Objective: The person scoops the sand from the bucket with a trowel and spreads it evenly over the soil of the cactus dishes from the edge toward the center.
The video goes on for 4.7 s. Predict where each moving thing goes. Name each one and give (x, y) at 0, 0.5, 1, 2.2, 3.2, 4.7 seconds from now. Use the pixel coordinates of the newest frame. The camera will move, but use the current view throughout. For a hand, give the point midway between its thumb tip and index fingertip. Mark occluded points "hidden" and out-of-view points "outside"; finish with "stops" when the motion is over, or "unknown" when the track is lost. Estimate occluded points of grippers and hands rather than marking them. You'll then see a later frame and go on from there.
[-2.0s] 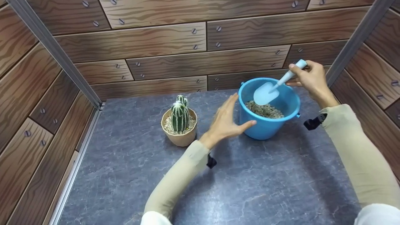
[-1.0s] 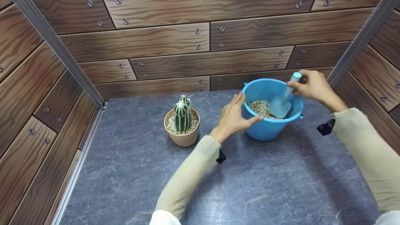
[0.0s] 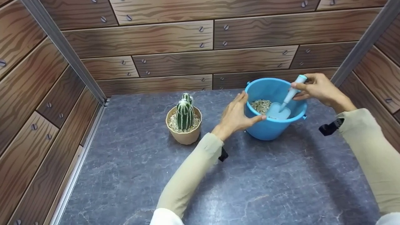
light blue plastic trowel: (285, 103) (281, 100) (282, 99) (283, 93) (278, 91) (254, 89)
left hand: (260, 108) (260, 108) (260, 108) (251, 115) (232, 128) (192, 131)
right hand: (295, 90) (295, 88) (298, 86) (302, 82) (298, 81) (274, 79)

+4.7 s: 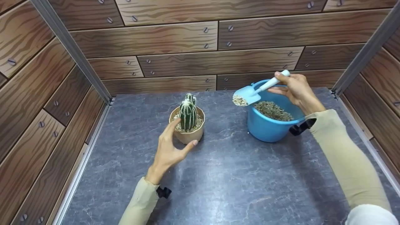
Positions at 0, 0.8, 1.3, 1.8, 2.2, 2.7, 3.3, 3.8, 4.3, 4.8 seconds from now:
light blue plastic trowel: (258, 91) (239, 93) (229, 96) (224, 97) (222, 97) (219, 98) stops
left hand: (194, 132) (187, 123) (189, 123) (189, 123) (189, 123) (189, 123) (189, 124) (188, 124) (185, 126) (189, 124)
right hand: (278, 80) (258, 82) (249, 84) (243, 86) (239, 87) (234, 88) stops

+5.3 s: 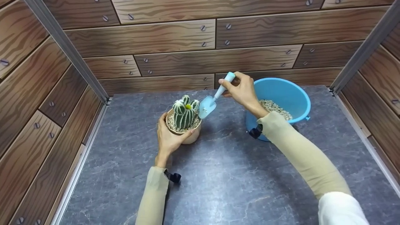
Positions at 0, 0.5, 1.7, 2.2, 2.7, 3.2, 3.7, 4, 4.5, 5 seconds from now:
light blue plastic trowel: (215, 97) (213, 99) (235, 92) (248, 90) (261, 87) (270, 87) (279, 88) (281, 94) (281, 99) (281, 100)
right hand: (227, 86) (223, 88) (250, 79) (265, 77) (279, 74) (290, 76) (301, 77) (299, 83) (297, 88) (304, 84)

